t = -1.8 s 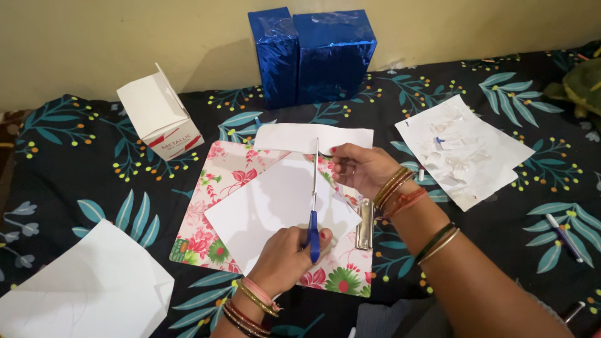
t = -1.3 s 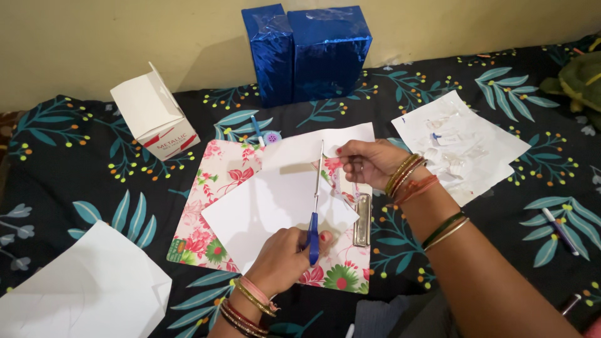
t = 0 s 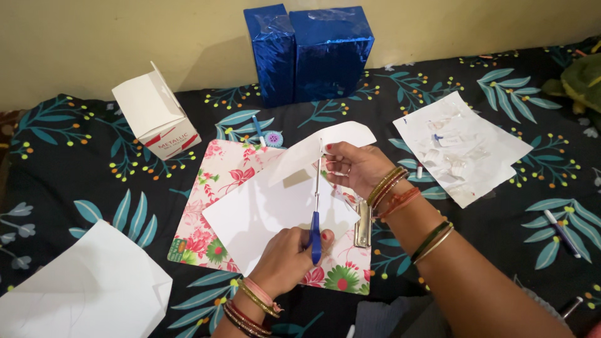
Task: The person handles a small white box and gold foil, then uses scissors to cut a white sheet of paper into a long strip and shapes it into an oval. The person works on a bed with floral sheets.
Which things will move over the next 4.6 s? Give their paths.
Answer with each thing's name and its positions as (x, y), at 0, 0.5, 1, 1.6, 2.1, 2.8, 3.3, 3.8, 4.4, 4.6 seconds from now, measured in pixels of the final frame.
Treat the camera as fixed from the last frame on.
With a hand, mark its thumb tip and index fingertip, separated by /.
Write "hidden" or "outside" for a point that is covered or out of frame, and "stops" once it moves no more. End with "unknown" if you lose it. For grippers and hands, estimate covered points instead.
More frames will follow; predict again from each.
blue-handled scissors: (316, 214) (317, 215) (320, 217) (323, 218) (321, 218) (329, 223) (330, 225) (330, 225) (324, 220) (325, 220)
white paper strip cutout: (327, 146) (325, 151) (330, 157) (332, 162) (330, 162) (343, 163) (344, 163) (345, 162) (343, 148) (346, 154)
left hand: (331, 233)/(312, 262) (334, 237)/(313, 263) (335, 240)/(312, 268) (337, 242)/(315, 270) (334, 241)/(319, 268) (343, 247)/(318, 275) (345, 250)/(323, 275) (345, 247)/(328, 270) (337, 246)/(318, 274) (340, 246)/(326, 268)
right hand: (333, 148)/(328, 151) (335, 150)/(333, 155) (344, 153)/(340, 157) (346, 158)/(343, 163) (341, 151)/(338, 154) (352, 157)/(350, 161) (351, 163)/(348, 166) (351, 165)/(346, 167) (345, 160)/(345, 166) (347, 149)/(341, 152)

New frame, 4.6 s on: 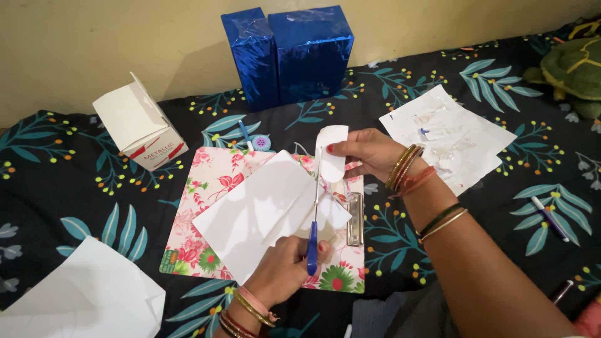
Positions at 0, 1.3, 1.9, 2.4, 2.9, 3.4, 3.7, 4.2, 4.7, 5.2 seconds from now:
blue-handled scissors: (314, 222) (316, 223) (315, 222) (312, 221) (312, 220) (301, 211) (283, 202) (219, 205) (247, 202) (223, 198)
white paper strip cutout: (332, 154) (335, 165) (332, 169) (329, 174) (328, 176) (327, 176) (319, 171) (285, 193) (286, 196) (288, 204)
left hand: (329, 247)/(318, 269) (334, 246)/(311, 272) (332, 244)/(308, 273) (329, 243)/(307, 272) (329, 241)/(309, 276) (317, 230)/(307, 268) (293, 215)/(304, 252) (270, 201)/(270, 214) (292, 217)/(284, 227) (273, 211)/(274, 211)
right hand: (332, 149)/(327, 152) (332, 161)/(329, 163) (328, 167)/(328, 168) (325, 173)/(322, 172) (324, 176)/(325, 177) (322, 177)/(323, 178) (315, 170)/(314, 169) (284, 194)/(287, 186) (291, 183)/(288, 171) (292, 201)/(277, 192)

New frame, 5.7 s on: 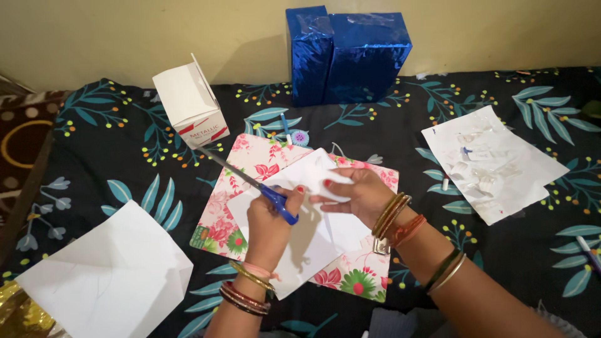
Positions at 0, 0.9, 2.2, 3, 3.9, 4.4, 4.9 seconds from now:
blue-handled scissors: (257, 185) (331, 209) (339, 214) (337, 212) (338, 213) (339, 216) (342, 220)
white paper strip cutout: (321, 182) (344, 159) (354, 164) (353, 165) (357, 161) (365, 160) (377, 161)
left hand: (301, 192)/(299, 203) (350, 226)/(332, 262) (360, 235)/(327, 264) (358, 233)/(325, 262) (359, 234)/(326, 263) (359, 238)/(326, 266) (362, 246)/(326, 270)
right hand: (327, 183)/(317, 176) (348, 158)/(338, 152) (350, 154)/(343, 157) (349, 155)/(343, 157) (352, 154)/(346, 156) (359, 156)/(352, 157) (368, 161)/(361, 161)

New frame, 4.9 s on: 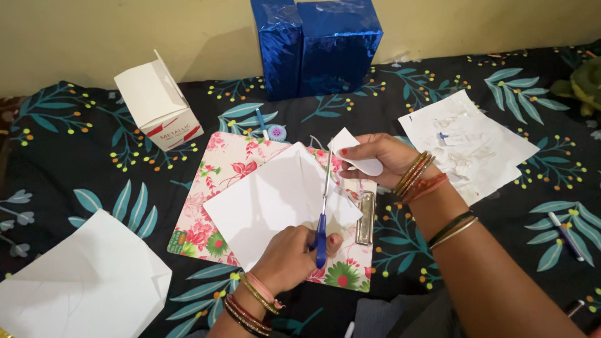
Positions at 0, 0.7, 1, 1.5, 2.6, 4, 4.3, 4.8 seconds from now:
white paper strip cutout: (355, 152) (351, 143) (350, 137) (352, 137) (355, 140) (359, 136) (362, 140) (370, 145)
left hand: (343, 239)/(309, 265) (340, 234)/(309, 262) (339, 234)/(308, 259) (340, 233)/(307, 260) (342, 235)/(311, 265) (344, 241)/(321, 264) (343, 240)/(316, 268) (347, 247)/(314, 273)
right hand: (346, 152)/(339, 153) (346, 142)/(338, 144) (342, 143)/(336, 141) (341, 144)/(337, 142) (349, 149)/(346, 147) (354, 149)/(352, 153) (351, 148)/(349, 146) (361, 153)/(355, 147)

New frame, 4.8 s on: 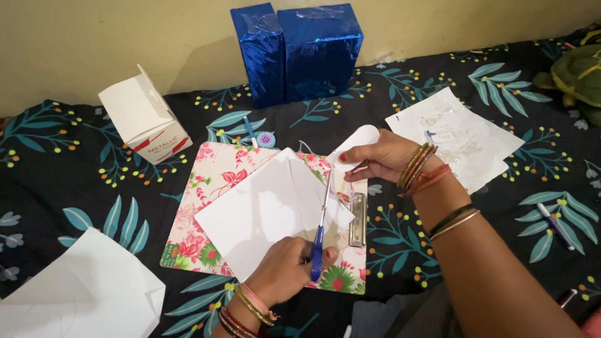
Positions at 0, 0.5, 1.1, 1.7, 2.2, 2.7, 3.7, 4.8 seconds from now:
blue-handled scissors: (320, 226) (325, 230) (328, 234) (328, 236) (302, 212) (232, 201) (228, 199) (214, 197)
white paper strip cutout: (355, 147) (362, 152) (367, 157) (368, 162) (355, 157) (303, 205) (288, 209) (295, 204)
left hand: (337, 251)/(306, 279) (342, 256)/(307, 278) (343, 264)/(303, 277) (344, 267)/(307, 278) (321, 231)/(311, 267) (285, 206)/(286, 211) (270, 199)/(265, 208) (264, 200)/(269, 197)
right hand: (346, 156)/(341, 150) (353, 162)/(348, 157) (360, 169)/(355, 165) (362, 176)/(356, 171) (347, 171)/(342, 165) (296, 229)/(292, 214) (298, 203)/(295, 200) (298, 198)/(298, 204)

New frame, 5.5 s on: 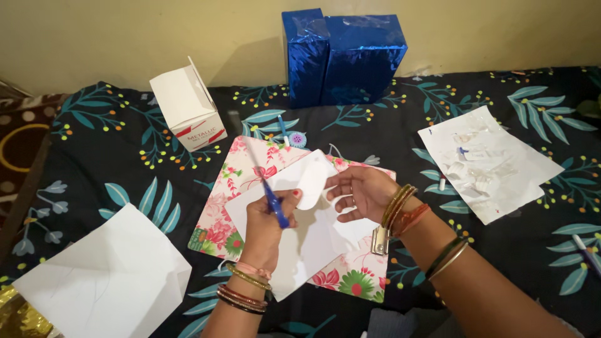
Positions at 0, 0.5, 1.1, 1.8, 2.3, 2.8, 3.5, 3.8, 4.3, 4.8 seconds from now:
blue-handled scissors: (268, 191) (276, 194) (327, 200) (288, 175) (295, 181) (326, 213) (331, 209) stops
white paper strip cutout: (311, 183) (330, 170) (339, 165) (349, 141) (352, 140) (362, 132) stops
left hand: (298, 194)/(300, 198) (310, 197)/(308, 227) (338, 228)/(342, 239) (284, 190)/(301, 212) (304, 199)/(309, 220) (341, 236)/(318, 243) (345, 237)/(319, 246) (346, 237)/(318, 246) (348, 235)/(318, 246) (349, 237)/(322, 250)
right hand: (338, 174)/(331, 185) (327, 170)/(322, 177) (336, 167)/(333, 174) (344, 158)/(340, 157) (346, 158)/(343, 156) (356, 149)/(351, 148) (353, 152)/(350, 151) stops

